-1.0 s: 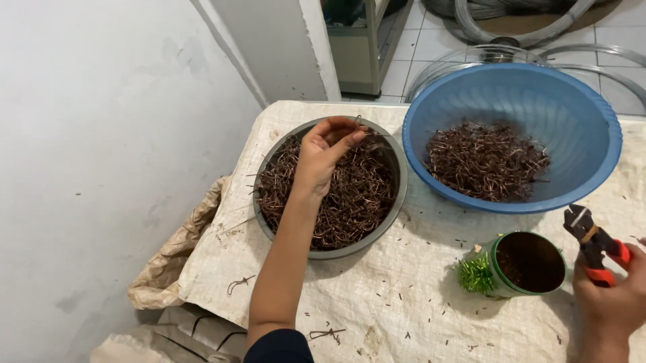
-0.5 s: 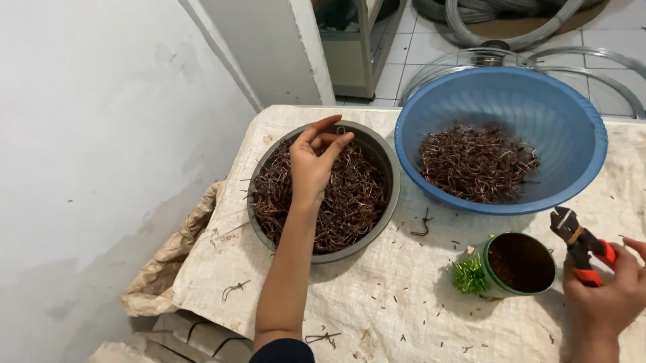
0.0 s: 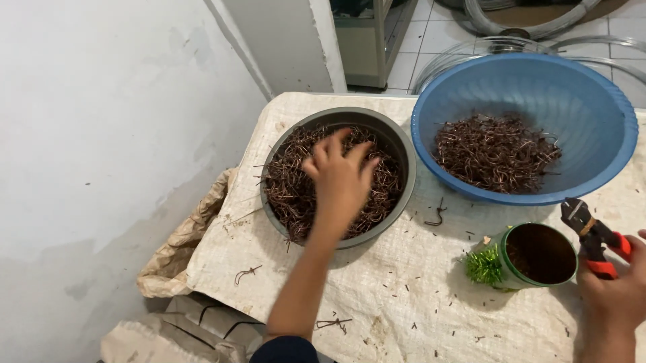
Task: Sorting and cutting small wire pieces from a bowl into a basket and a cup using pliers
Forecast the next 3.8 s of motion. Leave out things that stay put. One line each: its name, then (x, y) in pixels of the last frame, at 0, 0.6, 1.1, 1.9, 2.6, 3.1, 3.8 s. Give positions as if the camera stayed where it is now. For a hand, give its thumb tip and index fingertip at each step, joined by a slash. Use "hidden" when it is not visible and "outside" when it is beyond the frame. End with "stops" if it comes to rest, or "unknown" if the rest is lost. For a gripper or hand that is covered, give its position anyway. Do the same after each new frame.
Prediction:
red-handled cutting pliers: (591, 236) (588, 241) (585, 238) (587, 238) (585, 243) (597, 248) (577, 191)
small twisted rusty wire piece: (438, 214) (438, 214) (438, 210) (461, 232) (531, 171) (552, 179) (542, 163)
left hand: (379, 166)/(373, 149) (416, 229)/(423, 223) (432, 224)/(434, 220) (443, 245)/(453, 241) (502, 180)/(504, 171) (516, 190)/(518, 188) (509, 181)/(512, 182)
right hand: (585, 252)/(620, 240) (590, 258)/(617, 240) (578, 260)/(614, 239) (590, 259)/(624, 237) (588, 264)/(625, 244) (594, 255)/(622, 237) (592, 197)/(618, 163)

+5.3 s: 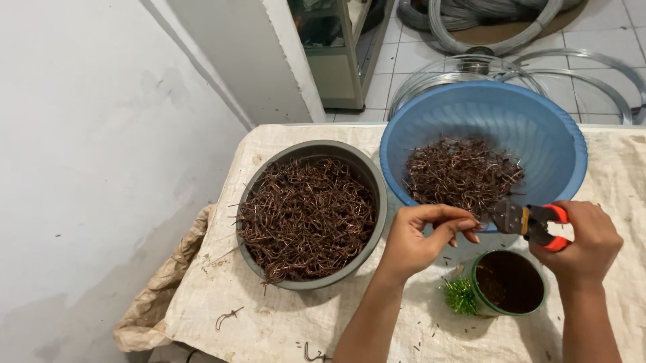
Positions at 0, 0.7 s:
red-handled cutting pliers: (530, 223) (571, 209)
left hand: (470, 221)/(475, 222) (451, 199)/(455, 180)
right hand: (544, 229)/(551, 210) (562, 212)/(581, 192)

